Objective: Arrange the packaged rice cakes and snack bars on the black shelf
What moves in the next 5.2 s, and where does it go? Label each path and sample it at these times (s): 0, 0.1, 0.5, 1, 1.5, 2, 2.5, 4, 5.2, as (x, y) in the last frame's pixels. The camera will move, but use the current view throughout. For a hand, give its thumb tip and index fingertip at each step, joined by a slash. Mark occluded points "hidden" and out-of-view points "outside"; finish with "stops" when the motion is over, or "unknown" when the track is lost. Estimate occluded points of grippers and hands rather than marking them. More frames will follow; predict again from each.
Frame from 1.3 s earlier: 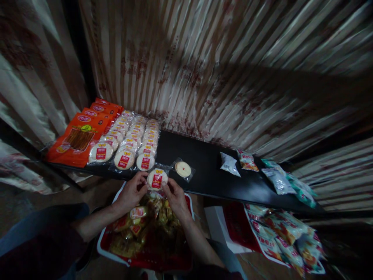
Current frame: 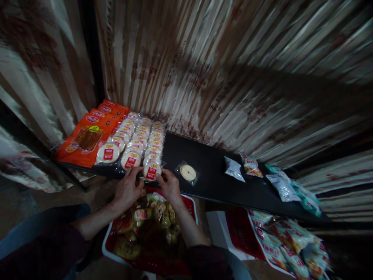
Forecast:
wrapped round white rice cake: (152, 171) (152, 171) (152, 171) (152, 168) (151, 166) (150, 166) (151, 165) (150, 157) (150, 165)
left hand: (141, 178)/(143, 170) (141, 179)/(143, 167) (144, 180)/(151, 170) (141, 180)/(148, 169) (132, 173)/(135, 160) (135, 167)/(136, 157) (144, 175)/(146, 161) (149, 177)/(150, 162) (162, 189)/(164, 174)
right hand: (158, 174)/(157, 172) (158, 174)/(157, 171) (158, 173)/(158, 170) (158, 169)/(158, 168) (158, 168)/(159, 166) (158, 168)/(158, 158) (157, 169)/(157, 159) (154, 157)/(156, 149) (183, 171)/(184, 164)

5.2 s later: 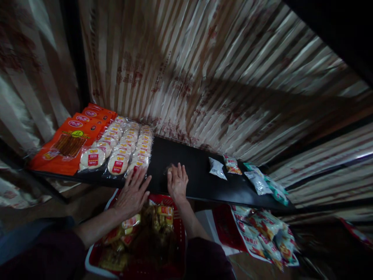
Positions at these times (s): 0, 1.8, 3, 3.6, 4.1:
wrapped round white rice cake: (173, 172) (158, 215) (159, 185) (149, 187) (143, 196)
left hand: (149, 192)/(152, 177) (160, 198)/(163, 194) (154, 187)/(150, 178) (149, 185)/(154, 182) (143, 191)/(143, 191)

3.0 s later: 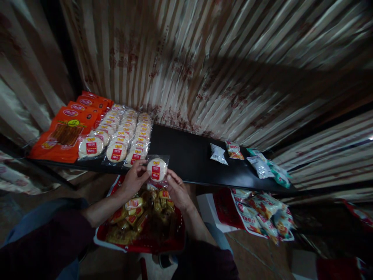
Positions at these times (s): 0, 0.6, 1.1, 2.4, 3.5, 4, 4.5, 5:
wrapped round white rice cake: (157, 170) (146, 172) (142, 180) (111, 153) (115, 153) stops
left hand: (152, 172)/(148, 163) (148, 170)/(152, 168) (141, 175)/(141, 176) (106, 152)/(107, 149) (115, 163)/(116, 150) (115, 162)/(116, 149) stops
right hand: (168, 176)/(162, 171) (156, 183)/(152, 177) (150, 187)/(145, 180) (121, 161)/(123, 149) (128, 157)/(130, 145) (127, 155)/(130, 145) (127, 156)/(130, 145) (122, 156)/(121, 144)

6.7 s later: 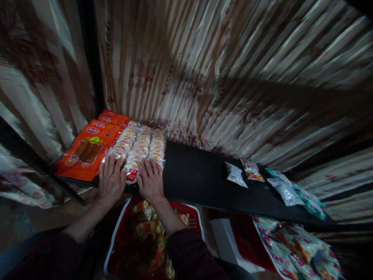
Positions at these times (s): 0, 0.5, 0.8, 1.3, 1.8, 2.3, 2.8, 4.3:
bunch of yellow wrapped snack bars: (149, 235) (149, 235) (149, 235) (149, 235) (149, 235) (149, 235) (149, 235) (157, 244)
left hand: (124, 170)/(122, 157) (139, 182)/(142, 167) (140, 182)/(141, 167) (145, 185)/(148, 171) (151, 187)/(151, 170) (149, 184)/(150, 168) (150, 184)/(150, 168) (156, 235)/(162, 223)
right hand: (138, 176)/(139, 163) (141, 176)/(141, 163) (149, 175)/(148, 162) (150, 177)/(152, 164) (155, 171)/(155, 160) (153, 169)/(152, 159) (153, 169)/(153, 159) (167, 238)/(164, 224)

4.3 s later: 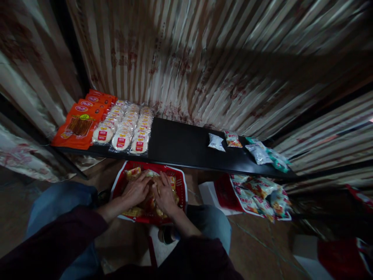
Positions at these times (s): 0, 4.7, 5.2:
left hand: (147, 185)/(152, 178) (138, 190)/(137, 191) (133, 183)/(135, 180)

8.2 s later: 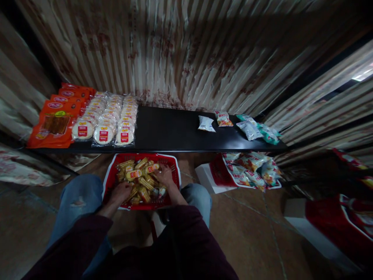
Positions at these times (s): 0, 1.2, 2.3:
left hand: (131, 187)/(131, 190) (136, 184)/(134, 181) (140, 185)/(139, 181)
right hand: (155, 170)/(156, 165) (156, 177)/(155, 174) (152, 176)/(151, 174)

